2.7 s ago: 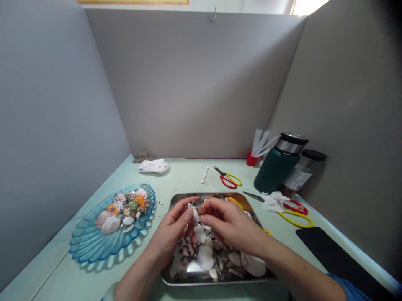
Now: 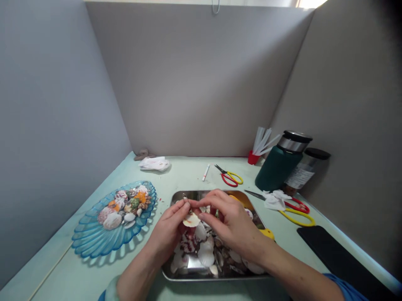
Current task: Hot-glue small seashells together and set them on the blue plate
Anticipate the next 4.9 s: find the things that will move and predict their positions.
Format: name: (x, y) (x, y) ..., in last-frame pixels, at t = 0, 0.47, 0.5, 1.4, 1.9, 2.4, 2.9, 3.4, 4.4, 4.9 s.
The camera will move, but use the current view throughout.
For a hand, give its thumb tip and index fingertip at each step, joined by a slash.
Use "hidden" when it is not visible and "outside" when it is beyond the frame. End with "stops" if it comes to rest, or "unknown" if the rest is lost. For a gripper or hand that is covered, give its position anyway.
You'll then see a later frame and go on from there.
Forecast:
white scallop shell with maroon markings: (192, 219) (200, 232) (200, 231) (198, 210) (197, 212) (193, 213) (194, 215) (189, 212) (192, 213) (192, 212)
yellow hot glue gun: (255, 233) (255, 233) (255, 233) (255, 233) (255, 233) (255, 233) (255, 233) (232, 229) (270, 180) (234, 203)
left hand: (193, 204)/(200, 205) (204, 228)/(209, 209) (203, 229)/(209, 205) (201, 212)/(205, 215) (196, 207)/(201, 214) (203, 217)/(202, 214) (200, 212)/(203, 220) (196, 208)/(193, 211) (200, 209)/(195, 213) (199, 208)/(196, 212)
right hand: (204, 212)/(196, 205) (207, 206)/(200, 209) (207, 206)/(200, 207) (203, 207)/(208, 207) (208, 205)/(207, 209) (207, 206)/(209, 211) (205, 208)/(205, 213) (225, 226)/(228, 221) (255, 196)/(247, 199) (233, 218)/(231, 218)

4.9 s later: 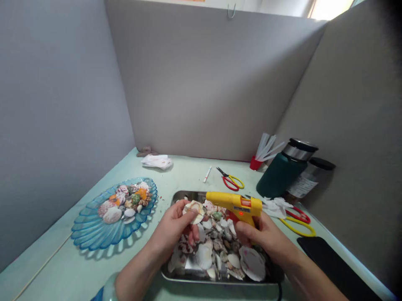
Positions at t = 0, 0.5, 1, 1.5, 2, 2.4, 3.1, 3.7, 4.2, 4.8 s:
white scallop shell with maroon markings: (195, 212) (198, 214) (198, 215) (195, 211) (198, 217) (195, 211) (197, 215) (198, 218) (198, 217) (200, 220)
yellow hot glue gun: (239, 207) (236, 210) (235, 211) (237, 209) (236, 210) (237, 210) (236, 211) (236, 211) (243, 205) (226, 208)
left hand: (202, 208)/(199, 212) (202, 210)/(201, 213) (203, 210)/(202, 216) (199, 207)/(197, 211) (205, 211)/(202, 217) (198, 208)/(197, 212) (202, 209)/(201, 215) (204, 213)/(201, 217) (205, 213)/(200, 216) (205, 212)/(205, 218)
right hand: (237, 221)/(234, 221) (227, 225)/(228, 225) (224, 226)/(225, 225) (226, 223)/(226, 222) (224, 223)/(225, 223) (225, 222)/(227, 223) (225, 224)/(226, 224) (225, 223)/(227, 225) (230, 215)/(231, 212) (212, 217)/(213, 211)

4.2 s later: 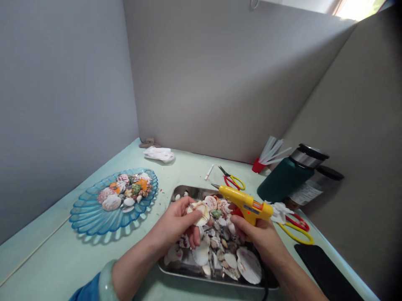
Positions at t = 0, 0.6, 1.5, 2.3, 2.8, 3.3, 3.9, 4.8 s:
white scallop shell with maroon markings: (199, 213) (200, 217) (201, 219) (203, 221) (203, 222) (202, 223) (202, 225) (202, 221)
yellow hot glue gun: (247, 206) (232, 206) (234, 208) (236, 208) (237, 210) (237, 209) (237, 211) (234, 214)
left hand: (206, 210)/(201, 213) (207, 209)/(205, 215) (209, 212)/(203, 218) (211, 214)/(209, 225) (211, 215)/(207, 227) (210, 215)/(205, 228) (211, 216)/(203, 230) (212, 218)/(206, 221)
right hand: (231, 214)/(231, 212) (213, 214)/(214, 209) (215, 217)/(217, 211) (218, 217)/(221, 213) (217, 217)/(220, 213) (217, 218)/(220, 212) (218, 218)/(220, 212) (216, 221)/(217, 215)

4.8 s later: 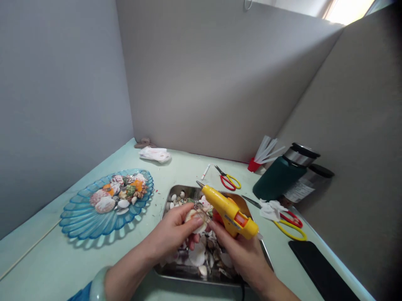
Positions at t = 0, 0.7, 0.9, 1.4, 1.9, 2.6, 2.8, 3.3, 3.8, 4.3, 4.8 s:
yellow hot glue gun: (230, 213) (229, 212) (229, 212) (230, 213) (229, 212) (228, 212) (227, 214) (232, 214) (237, 213) (238, 215) (239, 216)
left hand: (209, 218)/(202, 221) (206, 216)/(206, 227) (205, 216)/(206, 228) (207, 218)/(204, 229) (207, 216)/(206, 230) (208, 213)/(205, 228) (205, 212)/(206, 230) (201, 210)/(209, 232) (205, 217)/(203, 214) (203, 210)/(201, 218) (203, 212)/(201, 219)
right hand: (212, 221)/(213, 215) (212, 221)/(211, 212) (212, 221)/(211, 214) (212, 223)/(210, 213) (212, 222)/(209, 216) (213, 225)/(210, 220) (212, 227)/(207, 226) (214, 223)/(211, 217) (216, 220)/(216, 212) stops

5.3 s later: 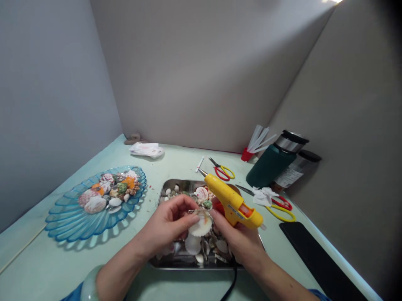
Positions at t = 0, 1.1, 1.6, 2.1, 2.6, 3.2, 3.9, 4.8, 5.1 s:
white scallop shell with maroon markings: (200, 223) (200, 219) (198, 223) (201, 222) (196, 210) (184, 202) (183, 201) (181, 198) (179, 196)
yellow hot glue gun: (233, 204) (234, 206) (233, 206) (234, 202) (240, 199) (222, 205) (217, 210) (218, 209) (220, 208)
left hand: (203, 215)/(198, 212) (198, 215)/(199, 214) (198, 213)/(197, 214) (200, 212)/(200, 206) (195, 203)/(190, 214) (186, 195)/(182, 205) (185, 195)/(183, 205) (183, 192)/(181, 202) (181, 190)/(178, 200)
right hand: (212, 210)/(210, 202) (212, 211)/(210, 204) (212, 213)/(209, 206) (213, 208)/(214, 201) (216, 202)/(219, 200) (212, 218)/(209, 210) (211, 215)/(211, 215) (212, 213)/(214, 217) (212, 212)/(214, 215)

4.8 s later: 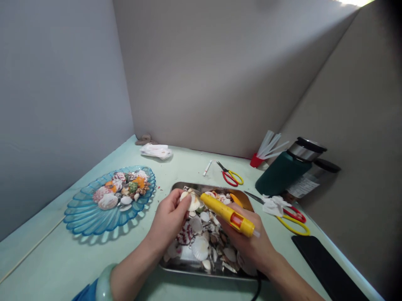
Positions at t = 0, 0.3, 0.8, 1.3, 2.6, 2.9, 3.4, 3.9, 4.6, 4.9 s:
white scallop shell with maroon markings: (191, 201) (189, 199) (192, 201) (194, 204) (200, 208) (206, 216) (209, 219) stops
yellow hot glue gun: (227, 215) (230, 214) (229, 215) (228, 216) (242, 207) (242, 207) (244, 209) (244, 208) (242, 211) (242, 211)
left hand: (193, 195)/(191, 205) (192, 193)/(188, 202) (194, 195)/(188, 207) (195, 197)/(192, 206) (201, 200)/(197, 209) (207, 210)/(206, 215) (212, 212)/(213, 221) (212, 209)/(215, 213) (209, 204)/(209, 218) (210, 205)/(209, 219)
right hand: (222, 219)/(224, 223) (221, 217)/(224, 221) (222, 219)/(222, 221) (222, 220)/(221, 221) (225, 212)/(224, 204) (224, 214)/(224, 212) (224, 214)/(225, 214) (224, 212)/(225, 216) (224, 217)/(222, 214) (224, 217)/(220, 213)

